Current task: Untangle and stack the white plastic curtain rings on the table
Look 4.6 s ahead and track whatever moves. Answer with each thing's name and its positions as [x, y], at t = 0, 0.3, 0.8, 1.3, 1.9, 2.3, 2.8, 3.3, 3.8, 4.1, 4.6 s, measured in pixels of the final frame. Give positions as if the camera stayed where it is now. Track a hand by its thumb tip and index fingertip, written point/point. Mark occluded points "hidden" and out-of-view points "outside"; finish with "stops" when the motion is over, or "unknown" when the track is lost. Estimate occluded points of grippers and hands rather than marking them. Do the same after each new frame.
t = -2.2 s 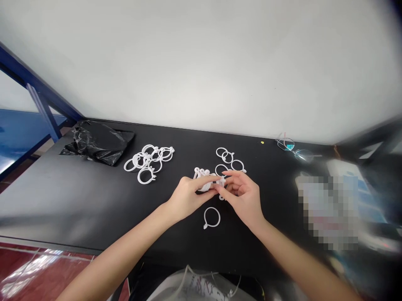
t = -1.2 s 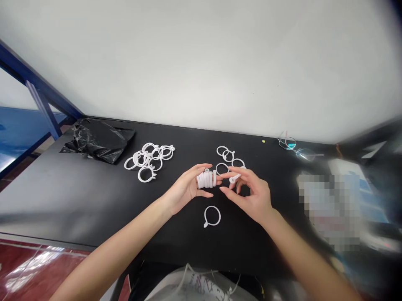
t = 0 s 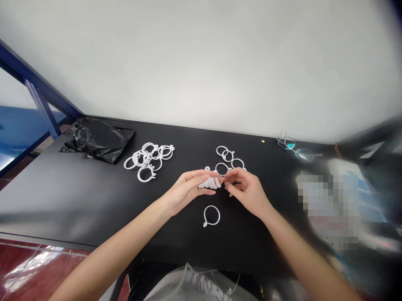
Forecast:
large bunch of white curtain rings: [210, 181] [216, 188] [218, 193] [215, 191] [215, 194] [214, 195] [214, 188] [213, 187] [212, 188] [213, 191] [211, 197]
left hand: [210, 175]/[220, 177] [222, 208]/[230, 208] [222, 216]/[203, 205] [211, 208]/[221, 180] [211, 214]/[227, 177] [212, 213]/[228, 182] [208, 196]/[221, 180] [202, 194]/[217, 179] [213, 185]/[223, 171] [217, 187]/[227, 171] [225, 202]/[229, 179]
right hand: [224, 182]/[225, 180] [218, 194]/[210, 188] [212, 206]/[211, 180] [211, 204]/[212, 183] [214, 210]/[209, 184] [215, 208]/[213, 185] [211, 200]/[218, 184] [207, 204]/[214, 186] [217, 188]/[217, 186] [220, 195]/[216, 195] [207, 214]/[208, 210]

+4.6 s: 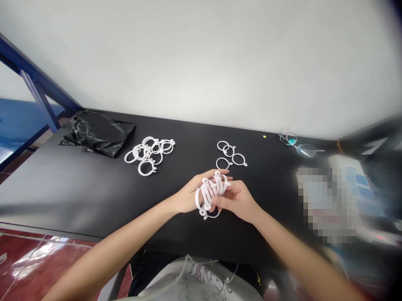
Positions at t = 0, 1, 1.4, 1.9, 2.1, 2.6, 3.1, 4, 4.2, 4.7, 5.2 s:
large bunch of white curtain rings: [212, 191] [214, 192] [213, 191] [211, 198] [211, 197] [210, 196] [208, 190] [208, 194] [208, 194] [206, 194] [205, 198]
left hand: [225, 195]/[230, 173] [213, 197]/[228, 183] [214, 196]/[215, 192] [217, 197]/[224, 188] [216, 196]/[220, 192] [215, 198]/[225, 185] [215, 188]/[213, 191] [216, 197]/[213, 198] [214, 194]/[217, 193] [215, 197]/[224, 186] [213, 202]/[219, 198]
right hand: [208, 207]/[208, 203] [214, 194]/[203, 211] [217, 191]/[207, 215] [219, 179]/[205, 205] [215, 185]/[205, 208] [217, 188]/[214, 214] [215, 190]/[211, 196] [215, 197]/[213, 216] [219, 194]/[212, 217] [215, 193]/[210, 210] [210, 199]/[205, 217]

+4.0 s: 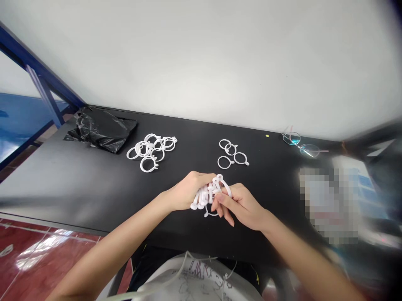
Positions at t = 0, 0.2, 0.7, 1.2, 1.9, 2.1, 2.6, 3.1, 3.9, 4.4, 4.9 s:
large bunch of white curtain rings: [210, 191] [209, 191] [207, 191] [206, 195] [207, 201] [206, 203] [199, 188] [184, 178] [208, 179] stops
small bunch of white curtain rings: hidden hidden hidden hidden hidden hidden [241, 164] [179, 155] [183, 160] stops
left hand: [217, 194]/[214, 195] [215, 191]/[218, 191] [216, 194]/[225, 184] [215, 199]/[220, 196] [219, 202]/[218, 201] [222, 206]/[216, 206] [215, 180]/[221, 180] [203, 166]/[215, 165] [220, 186]/[230, 175] [221, 185]/[224, 182] [217, 182]/[225, 173]
right hand: [216, 194]/[214, 213] [221, 191]/[213, 214] [216, 190]/[211, 207] [212, 196]/[206, 214] [218, 207]/[226, 227] [217, 212]/[226, 229] [238, 167]/[232, 189] [187, 165]/[189, 170] [214, 183]/[215, 182] [205, 195]/[209, 191] [204, 198]/[208, 191]

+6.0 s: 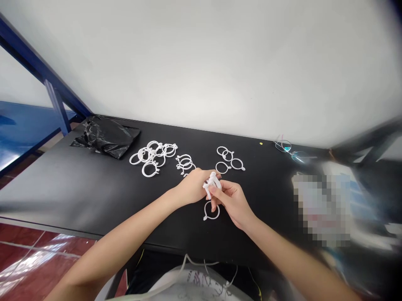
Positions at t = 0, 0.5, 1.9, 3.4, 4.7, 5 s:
large bunch of white curtain rings: [212, 185] [214, 182] [219, 197] [223, 189] [230, 186] [246, 165]
left hand: [210, 188]/[216, 188] [211, 184]/[223, 181] [217, 193]/[226, 195] [210, 181]/[206, 188] [222, 182]/[208, 193] [226, 193]/[220, 191]
right hand: [209, 186]/[208, 196] [207, 192]/[212, 202] [209, 212]/[208, 229] [219, 192]/[216, 215] [227, 191]/[227, 216] [249, 162]/[239, 180]

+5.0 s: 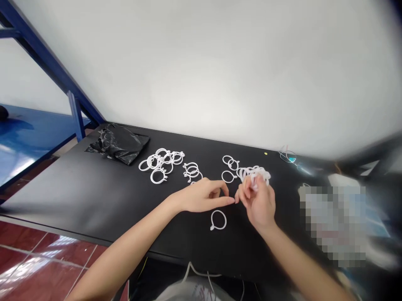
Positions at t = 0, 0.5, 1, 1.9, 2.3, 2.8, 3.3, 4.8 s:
large bunch of white curtain rings: [253, 176] [181, 160] [179, 165] hidden hidden hidden hidden hidden
cluster of four white curtain rings: [232, 169] [232, 169] [232, 169] [232, 168] [233, 169] [230, 168] [237, 168] [228, 183]
left hand: [234, 202]/[227, 200] [229, 204]/[219, 208] [227, 200]/[222, 193] [224, 173]/[230, 171] [231, 178]/[233, 172] [226, 176]/[229, 175] [217, 168]/[215, 160] [222, 165]/[233, 165]
right hand: [257, 173]/[246, 190] [175, 174]/[189, 171] [222, 156]/[217, 156] [239, 164]/[234, 167] [233, 163]/[230, 160] [230, 159]/[226, 157] [240, 166]/[238, 162] [231, 186]/[225, 178]

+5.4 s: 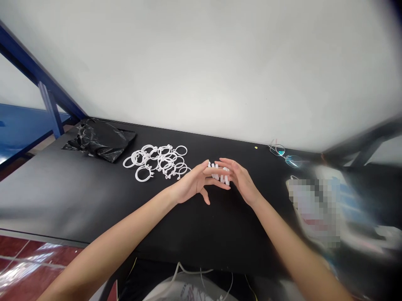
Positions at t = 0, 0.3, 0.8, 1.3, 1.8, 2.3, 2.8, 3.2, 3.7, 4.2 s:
cluster of four white curtain rings: [218, 173] [226, 177] [224, 179] [223, 180] [216, 186] [213, 187] [210, 190] [218, 174] [165, 158] hidden
pile of white curtain rings: [155, 161] [155, 161] [155, 161] [155, 161] [155, 161] [155, 161] [155, 161] [155, 161] [155, 161] [163, 160]
left hand: [209, 159]/[232, 176] [233, 206]/[240, 198] [230, 193]/[236, 204] [222, 183]/[205, 194] [211, 187]/[223, 183] [209, 188]/[217, 187] [221, 183]/[227, 185] [208, 187]/[214, 174] [136, 149]/[137, 143] [161, 151]/[163, 144]
right hand: [232, 160]/[218, 159] [227, 169]/[213, 164] [222, 170]/[212, 171] [230, 187]/[229, 188] [211, 197]/[210, 197] [209, 187]/[205, 200] [206, 207]/[201, 222] [214, 186]/[212, 187] [170, 168]/[164, 159] [161, 175]/[168, 148]

